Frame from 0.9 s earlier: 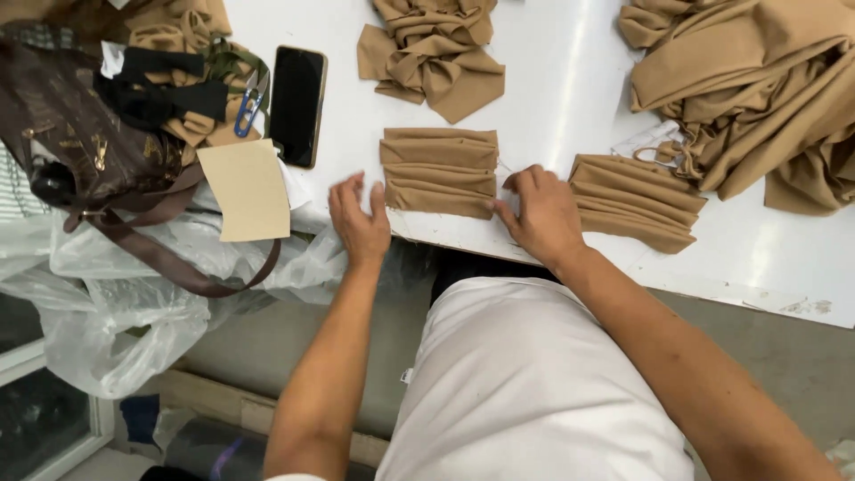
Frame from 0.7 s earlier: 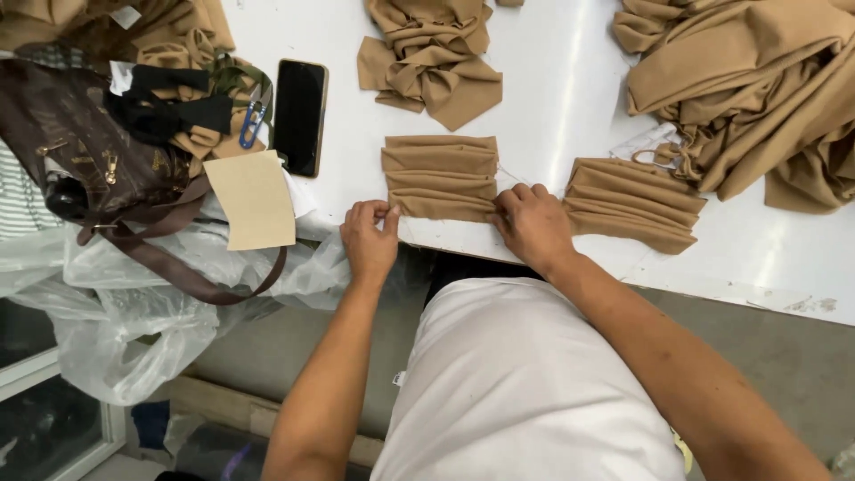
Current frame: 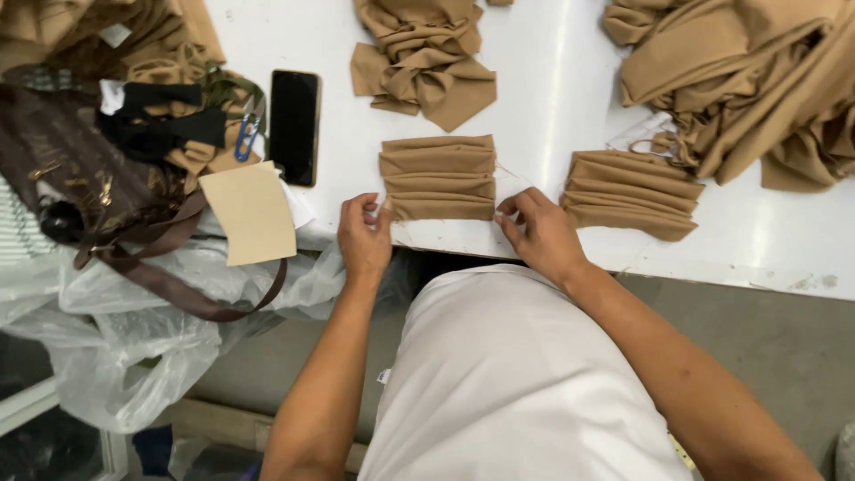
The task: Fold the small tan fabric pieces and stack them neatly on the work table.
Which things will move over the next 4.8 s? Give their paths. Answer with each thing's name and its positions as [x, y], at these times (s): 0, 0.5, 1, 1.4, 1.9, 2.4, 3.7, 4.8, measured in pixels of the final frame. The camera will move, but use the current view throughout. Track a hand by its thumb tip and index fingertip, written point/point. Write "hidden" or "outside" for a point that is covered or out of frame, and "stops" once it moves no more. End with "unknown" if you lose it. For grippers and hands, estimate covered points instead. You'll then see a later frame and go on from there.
small tan fabric piece: hidden hidden hidden hidden hidden outside [657, 225] [718, 253]
left hand: [387, 204]/[374, 198] [455, 177]/[454, 140] [418, 68]/[411, 53] outside outside outside [592, 212]/[584, 196] [650, 220]/[656, 209]
right hand: [503, 220]/[507, 214] [577, 201]/[600, 159] [582, 211]/[607, 168] [607, 213]/[615, 189] [609, 208]/[615, 190] [611, 210]/[616, 192] [725, 213]/[713, 181] [799, 270]/[791, 265]

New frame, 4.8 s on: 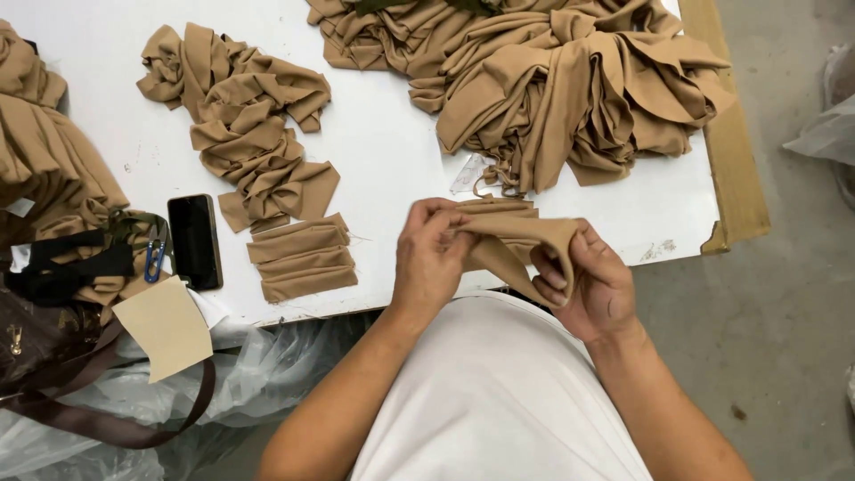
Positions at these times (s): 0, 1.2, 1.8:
small tan fabric piece: [518, 243] [497, 296] [491, 259]
left hand: [464, 233]/[464, 223] [440, 294]/[453, 302] [452, 277]/[442, 262]
right hand: [576, 239]/[567, 237] [544, 300]/[545, 257] [538, 253]/[547, 245]

